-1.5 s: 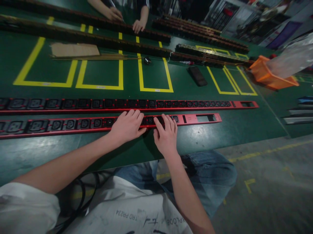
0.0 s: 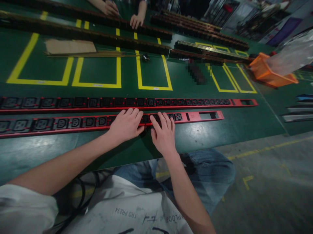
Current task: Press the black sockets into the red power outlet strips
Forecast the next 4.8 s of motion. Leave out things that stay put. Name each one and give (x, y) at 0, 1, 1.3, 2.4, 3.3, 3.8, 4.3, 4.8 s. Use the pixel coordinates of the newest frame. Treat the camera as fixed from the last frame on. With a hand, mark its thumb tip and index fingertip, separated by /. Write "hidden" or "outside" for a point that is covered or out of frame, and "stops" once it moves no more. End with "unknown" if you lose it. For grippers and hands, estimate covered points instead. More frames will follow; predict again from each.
red power outlet strip with black sockets: (104, 122) (108, 121) (109, 121) (111, 121) (111, 120) (111, 121) (116, 120) (116, 120)
left hand: (142, 125)/(141, 115) (147, 124)/(146, 113) (144, 125)/(142, 113) (144, 124)/(146, 112) (145, 124)/(146, 111) (143, 124)/(142, 114) stops
right hand: (154, 129)/(150, 116) (156, 127)/(156, 115) (158, 127)/(159, 114) (155, 128)/(154, 115) (155, 128)/(154, 115) (156, 127)/(155, 115) (156, 127)/(157, 115) (155, 128)/(153, 116)

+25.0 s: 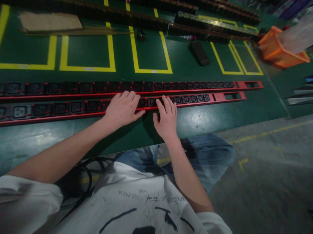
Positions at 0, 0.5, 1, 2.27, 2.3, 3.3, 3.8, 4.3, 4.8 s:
red power outlet strip with black sockets: (118, 105) (119, 105) (118, 105) (119, 105) (119, 105) (119, 105) (120, 105) (126, 105) (123, 106)
left hand: (144, 111)/(139, 100) (144, 111)/(138, 100) (144, 111)/(139, 100) (144, 111)/(138, 100) (144, 111)/(138, 100) (143, 111)/(138, 100) (119, 113)/(116, 101) (139, 112)/(137, 100) (144, 111)/(138, 99)
right hand: (157, 114)/(155, 100) (157, 113)/(156, 101) (157, 114)/(155, 100) (157, 113)/(156, 100) (157, 113)/(156, 100) (157, 114)/(155, 100) (156, 113)/(156, 100) (160, 112)/(163, 99) (160, 112)/(162, 99)

